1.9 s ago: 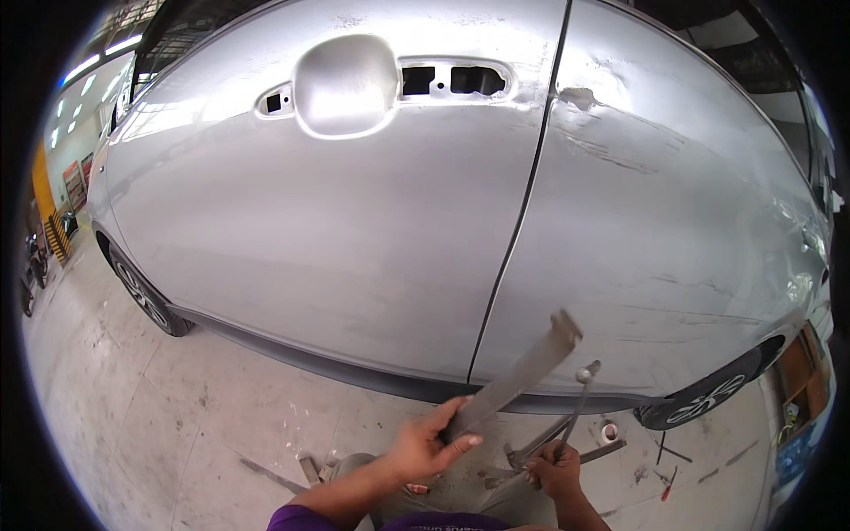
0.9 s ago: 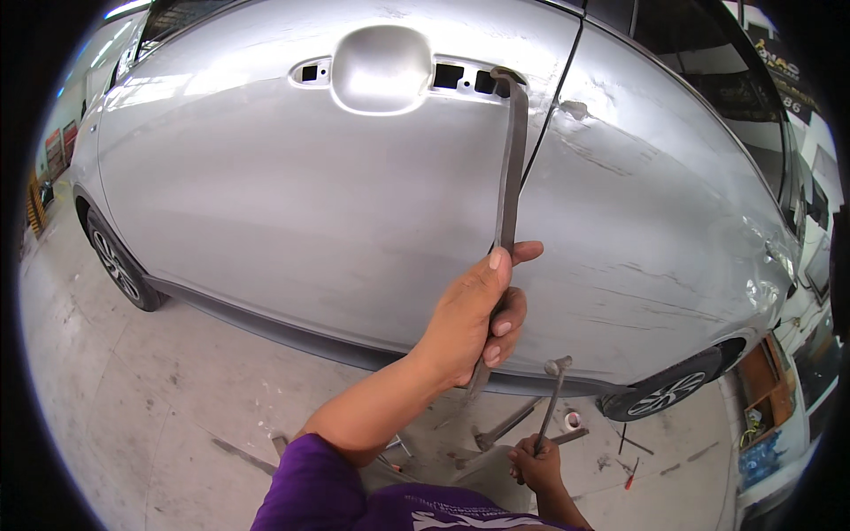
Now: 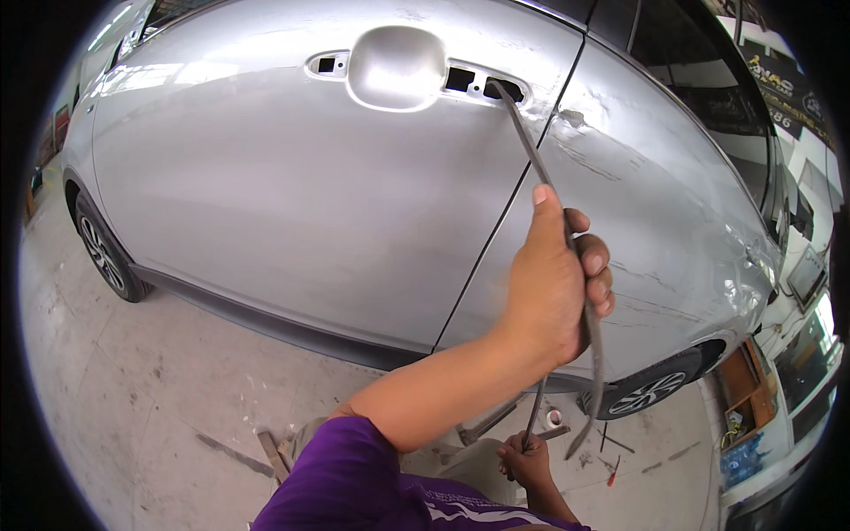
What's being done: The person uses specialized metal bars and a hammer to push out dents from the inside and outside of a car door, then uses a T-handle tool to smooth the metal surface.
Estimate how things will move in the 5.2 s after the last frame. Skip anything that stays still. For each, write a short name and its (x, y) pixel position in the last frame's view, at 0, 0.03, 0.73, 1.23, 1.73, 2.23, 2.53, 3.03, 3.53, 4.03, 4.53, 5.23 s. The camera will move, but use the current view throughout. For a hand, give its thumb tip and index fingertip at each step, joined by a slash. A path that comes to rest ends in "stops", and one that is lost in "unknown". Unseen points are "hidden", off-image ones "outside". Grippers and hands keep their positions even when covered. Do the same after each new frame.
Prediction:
curved flat metal pry bar: (568, 236) (574, 236) (637, 194) (585, 198) (559, 221) (562, 220) (562, 235) (608, 269) (576, 282) (567, 263) (558, 266) (581, 240)
small metal hammer: (537, 405) (537, 405) (708, 311) (675, 245) (647, 278) (648, 275) (654, 289) (664, 287) (627, 308) (622, 312) (597, 321) (624, 307)
left hand: (540, 188)/(582, 227) (543, 185)/(586, 223) (608, 148)/(638, 181) (568, 167)/(603, 189) (523, 157)/(568, 188) (519, 152)/(569, 183) (508, 143)/(544, 167) (541, 149)/(561, 193) (525, 147)/(543, 189) (515, 157)/(546, 181) (519, 160)/(544, 192) (539, 144)/(557, 183)
right hand: (499, 451)/(518, 455) (499, 451)/(519, 455) (676, 360)/(660, 342) (698, 338)/(641, 313) (646, 361)/(588, 348) (649, 373)/(599, 339) (643, 395)/(597, 357) (689, 379)/(624, 349) (629, 390)/(582, 360) (593, 431)/(582, 369) (587, 428)/(561, 375) (645, 426)/(606, 376)

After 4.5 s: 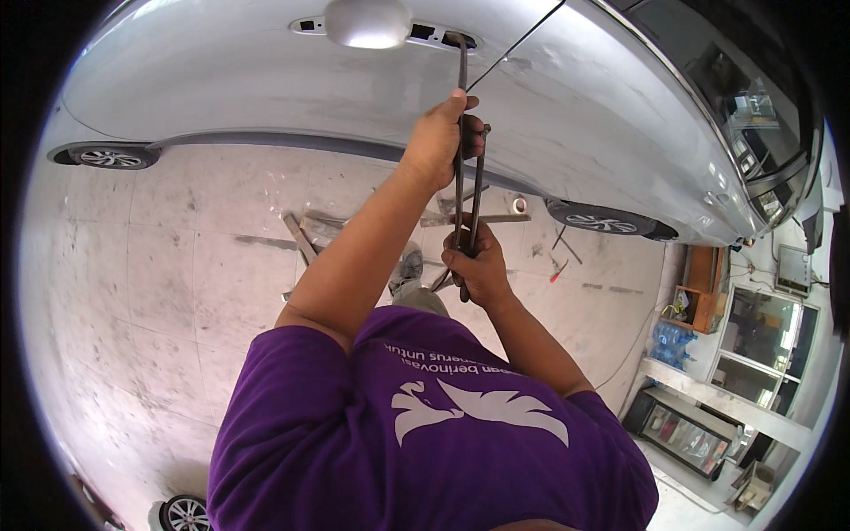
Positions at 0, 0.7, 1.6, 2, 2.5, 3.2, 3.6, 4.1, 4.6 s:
curved flat metal pry bar: (460, 170) (468, 169) (469, 164) (459, 163) (451, 174) (450, 165) (474, 176) (472, 187) (452, 171)
small metal hammer: (477, 202) (484, 207) (488, 214) (472, 213) (467, 223) (476, 212) (470, 222) (464, 234) (463, 255)
left hand: (458, 93)/(477, 107) (467, 95)/(480, 114) (461, 94)/(491, 111) (450, 98)/(480, 114) (446, 95)/(476, 117) (441, 92)/(471, 114) (499, 100)/(481, 119) (493, 128)/(469, 124) (473, 140)/(453, 140)
right hand: (444, 256)/(452, 221) (457, 269)/(462, 235) (451, 270)/(467, 248) (432, 261)/(454, 242) (436, 260)/(443, 252) (452, 254)/(460, 261) (498, 256)/(469, 236) (498, 262)/(451, 247) (461, 260)/(436, 248)

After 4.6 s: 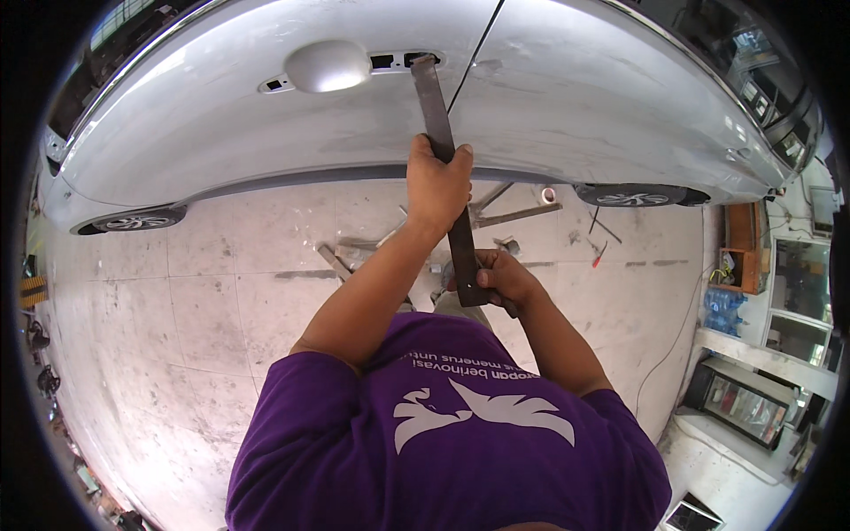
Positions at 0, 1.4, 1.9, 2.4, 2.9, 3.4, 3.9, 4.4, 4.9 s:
curved flat metal pry bar: (453, 189) (457, 202) (455, 200) (452, 169) (468, 186) (466, 183) (471, 185) (471, 181) (486, 176)
small metal hammer: (481, 269) (498, 275) (498, 258) (499, 245) (499, 233) (494, 218) (499, 222) (546, 204) (579, 140)
left hand: (467, 153)/(448, 157) (442, 119)/(480, 118) (441, 104)/(471, 101) (434, 78)/(454, 76) (446, 99)/(468, 98) (438, 93)/(456, 108) (446, 94)/(458, 112) (452, 95)/(464, 114) (452, 90)/(467, 105)
right hand: (478, 276)/(455, 265) (481, 287)/(470, 277) (471, 258)/(449, 265) (463, 223)/(451, 235) (483, 266)/(481, 254) (485, 259)/(484, 246) (491, 261)/(489, 248) (541, 247)/(536, 243) (598, 195)/(584, 189)

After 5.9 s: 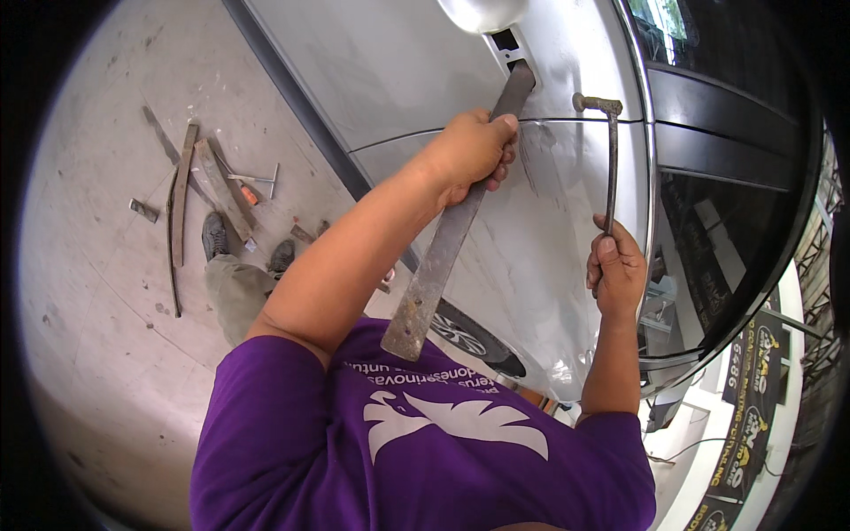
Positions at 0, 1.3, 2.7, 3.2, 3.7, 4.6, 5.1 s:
curved flat metal pry bar: (458, 212) (484, 215) (460, 212) (467, 214) (466, 215) (467, 214) (418, 197)
small metal hammer: (612, 183) (631, 109) (632, 98) (633, 111) (618, 65) (588, 85) (657, 97)
left hand: (519, 121)/(511, 140) (520, 132)/(526, 144) (511, 136)/(516, 141) (515, 142)/(518, 144) (513, 139)/(516, 145) (514, 141)/(514, 147) (495, 125)/(491, 138)
right hand: (604, 238)/(598, 217) (651, 157)/(648, 130) (662, 152)/(657, 127) (665, 170)/(656, 143) (657, 122)/(645, 98) (646, 139)/(616, 108) (675, 174)/(672, 149)

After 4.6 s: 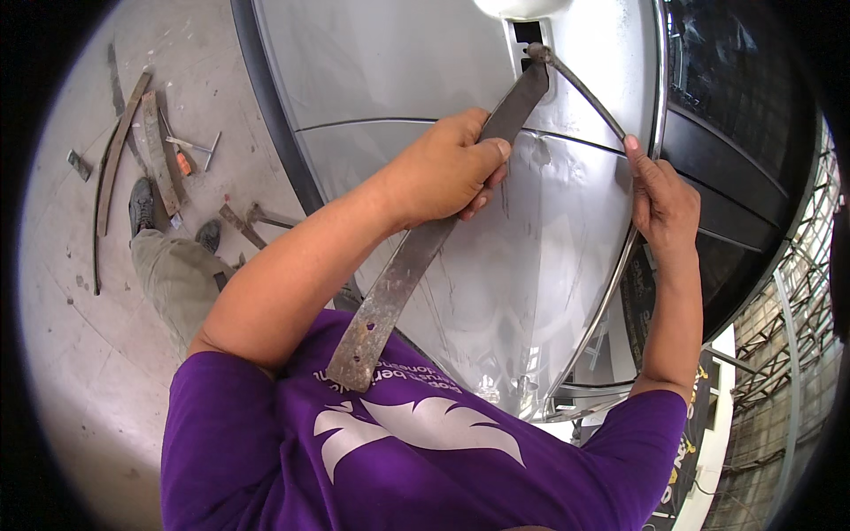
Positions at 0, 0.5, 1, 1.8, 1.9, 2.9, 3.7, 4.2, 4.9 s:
curved flat metal pry bar: (432, 228) (378, 198) (354, 189) (354, 211) (355, 205) (351, 175) (356, 198) (354, 203) (359, 212)
small metal hammer: (600, 109) (668, 141) (601, 261) (542, 306) (538, 309) (522, 318) (578, 270) (577, 192) (608, 160)
left hand: (510, 150)/(505, 158) (497, 126)/(486, 141) (491, 122)/(473, 136) (492, 140)/(477, 142) (488, 140)/(473, 141) (479, 132)/(457, 134) (461, 155)/(466, 143) (474, 150)/(478, 143) (485, 141)/(486, 141)
right hand: (644, 180)/(629, 142) (667, 222)/(672, 197) (594, 312)/(603, 293) (534, 356)/(543, 338) (531, 357)/(540, 339) (513, 363)/(519, 346) (575, 320)/(583, 302) (579, 256)/(596, 228) (603, 225)/(617, 195)

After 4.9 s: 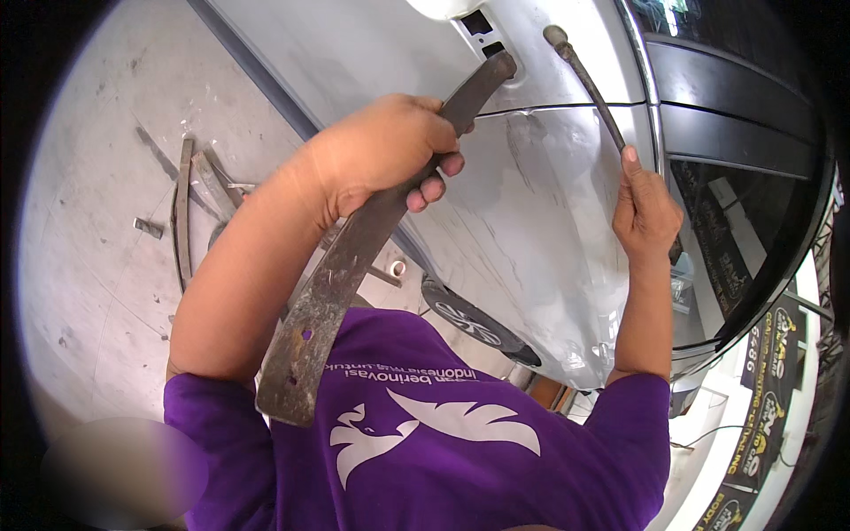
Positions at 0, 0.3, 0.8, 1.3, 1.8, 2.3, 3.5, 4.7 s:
curved flat metal pry bar: (375, 223) (362, 226) (361, 228) (333, 214) (324, 136) (359, 159) (142, 189) hidden
small metal hammer: (604, 113) (575, 132) (570, 107) (637, 189) (501, 298) (430, 340) (324, 260) (399, 178)
left hand: (455, 140)/(466, 136) (414, 155)/(460, 123) (422, 135)/(463, 115) (456, 106)/(463, 121) (457, 100)/(453, 106) (466, 103)/(469, 117) (166, 164)/(166, 180) (180, 193)/(172, 194)
right hand: (622, 179)/(618, 146) (628, 185)/(604, 156) (626, 164)/(597, 129) (636, 255)/(639, 234) (499, 343)/(506, 325) (422, 376)/(429, 360) (331, 308)/(329, 298) (384, 205)/(392, 189)

